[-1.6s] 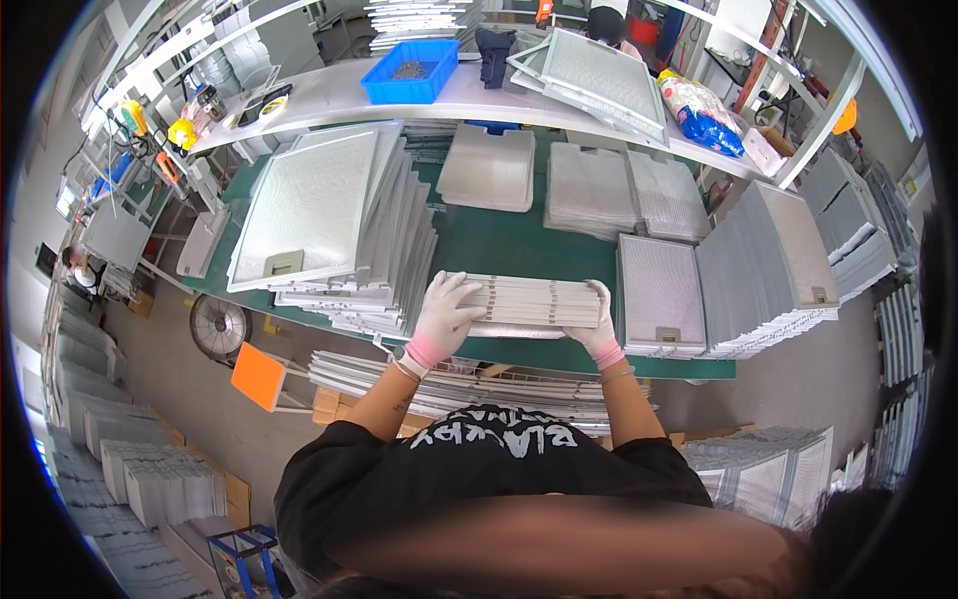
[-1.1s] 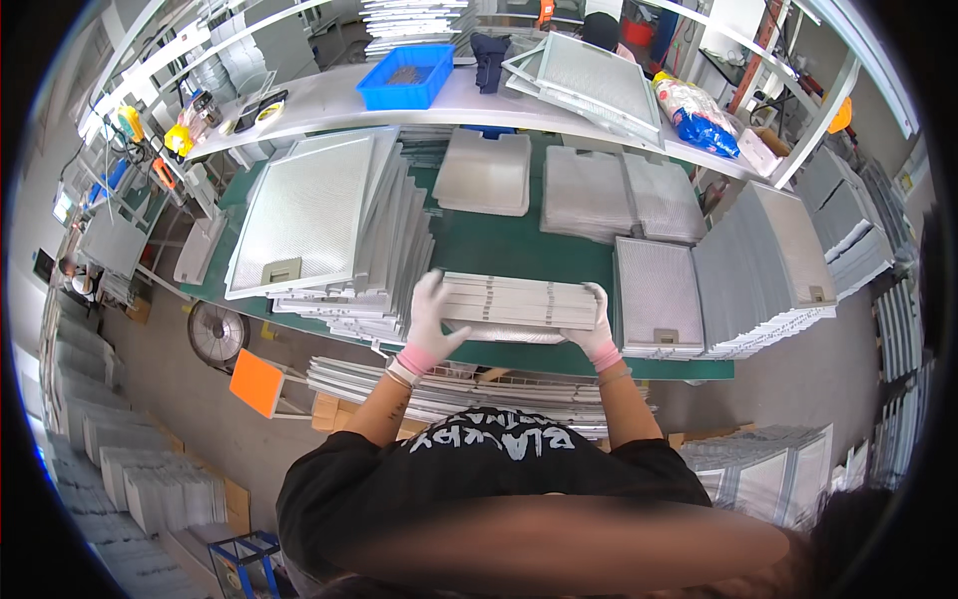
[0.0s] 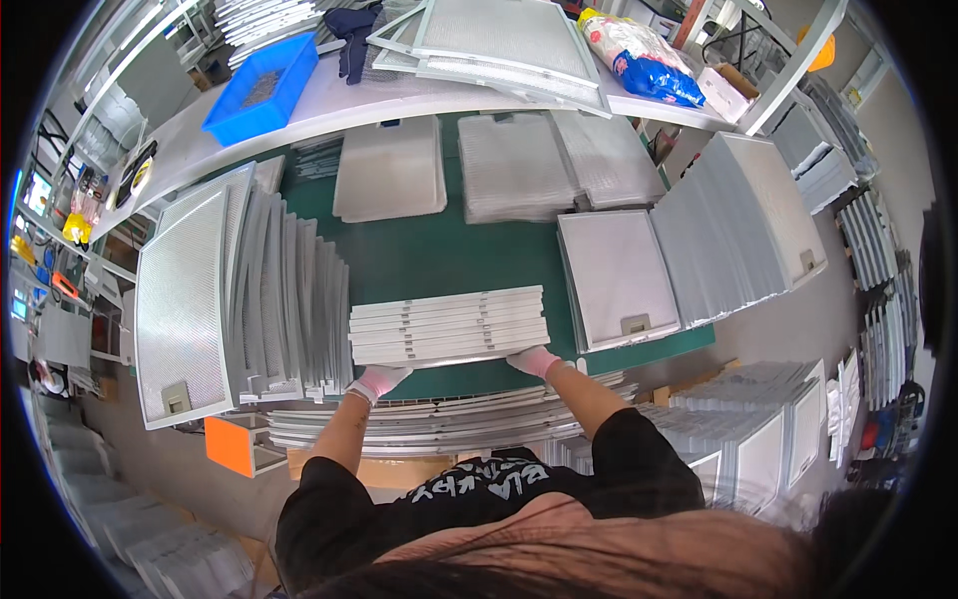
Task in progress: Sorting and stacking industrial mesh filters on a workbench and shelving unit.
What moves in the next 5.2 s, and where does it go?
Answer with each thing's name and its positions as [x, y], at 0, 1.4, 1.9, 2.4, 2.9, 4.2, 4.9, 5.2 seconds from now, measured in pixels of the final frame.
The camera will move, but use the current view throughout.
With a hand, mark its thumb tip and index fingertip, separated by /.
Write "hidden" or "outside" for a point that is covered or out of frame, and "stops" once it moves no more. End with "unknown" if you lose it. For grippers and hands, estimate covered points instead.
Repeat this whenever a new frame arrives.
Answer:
bundle of framed mesh filters: [448, 326] [657, 271] [652, 274] [655, 277] [655, 278] [642, 273] [646, 274] [638, 269]
left hand: [414, 367]/[412, 358] [591, 304]/[579, 301] [594, 307]/[580, 303] [591, 297]/[592, 301] [593, 299]/[582, 295] [585, 296]/[573, 289] [581, 295]/[572, 290] [587, 293]/[554, 285]
right hand: [509, 354]/[502, 340] [685, 312]/[678, 309] [684, 310]/[676, 310] [683, 317]/[675, 316] [680, 315]/[675, 314] [654, 332]/[674, 320] [652, 333]/[665, 322] [651, 326]/[670, 312]

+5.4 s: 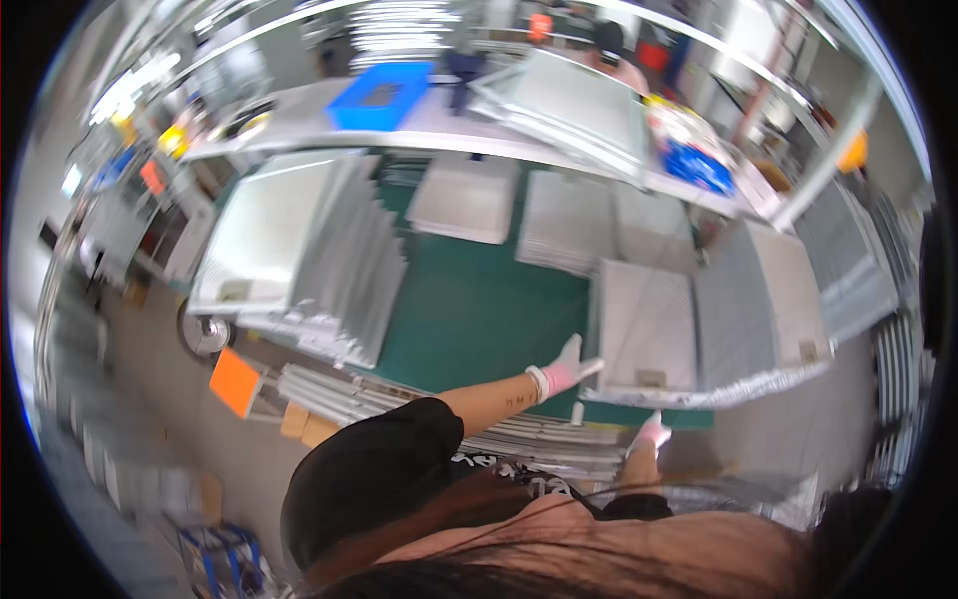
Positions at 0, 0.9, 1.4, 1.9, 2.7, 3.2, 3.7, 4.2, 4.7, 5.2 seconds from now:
bundle of framed mesh filters: [266, 237] [269, 233] [266, 227] [264, 229] [391, 299] [486, 330] [473, 352] stops
left hand: [602, 365]/[577, 339] [233, 237]/[251, 240] [228, 236]/[247, 233] [224, 239]/[240, 235] [327, 378]/[307, 314] [418, 369]/[417, 322] [413, 354]/[399, 299] [424, 358]/[425, 319] [440, 384]/[447, 326] [437, 379]/[450, 326]
right hand: [655, 412]/[662, 415] [327, 221]/[323, 223] [324, 208]/[320, 209] [319, 205]/[312, 206] [503, 382]/[532, 307] [526, 376]/[536, 349] [516, 383]/[568, 324] [508, 382]/[558, 332] [506, 393]/[562, 342] [505, 392]/[557, 344]

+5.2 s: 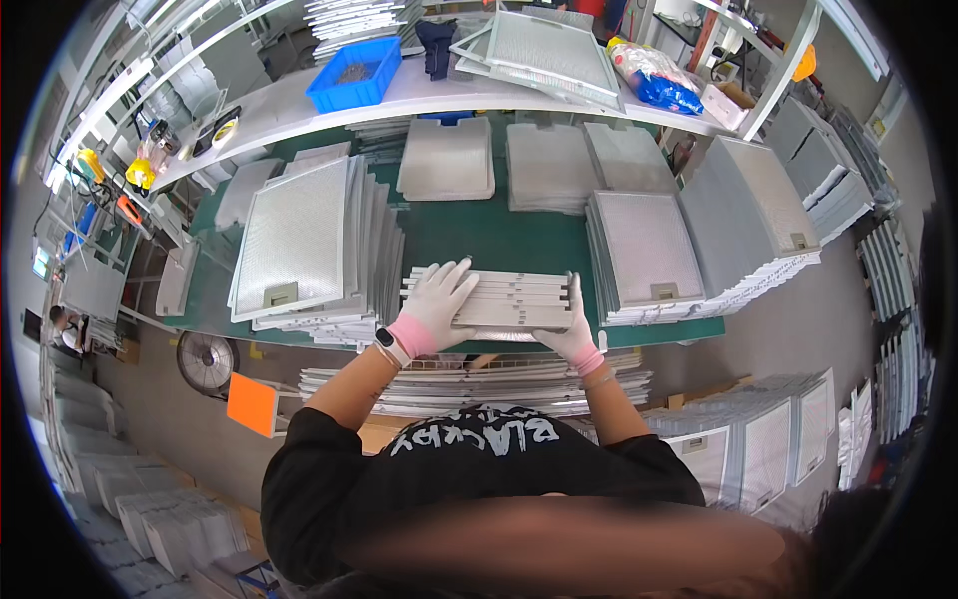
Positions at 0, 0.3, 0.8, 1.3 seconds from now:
left hand: [472, 330]/[475, 274] [465, 328]/[464, 278] [429, 314]/[418, 274] [444, 316]/[445, 284]
right hand: [536, 330]/[573, 274] [532, 327]/[563, 273] [535, 327]/[564, 272] [536, 329]/[545, 283]

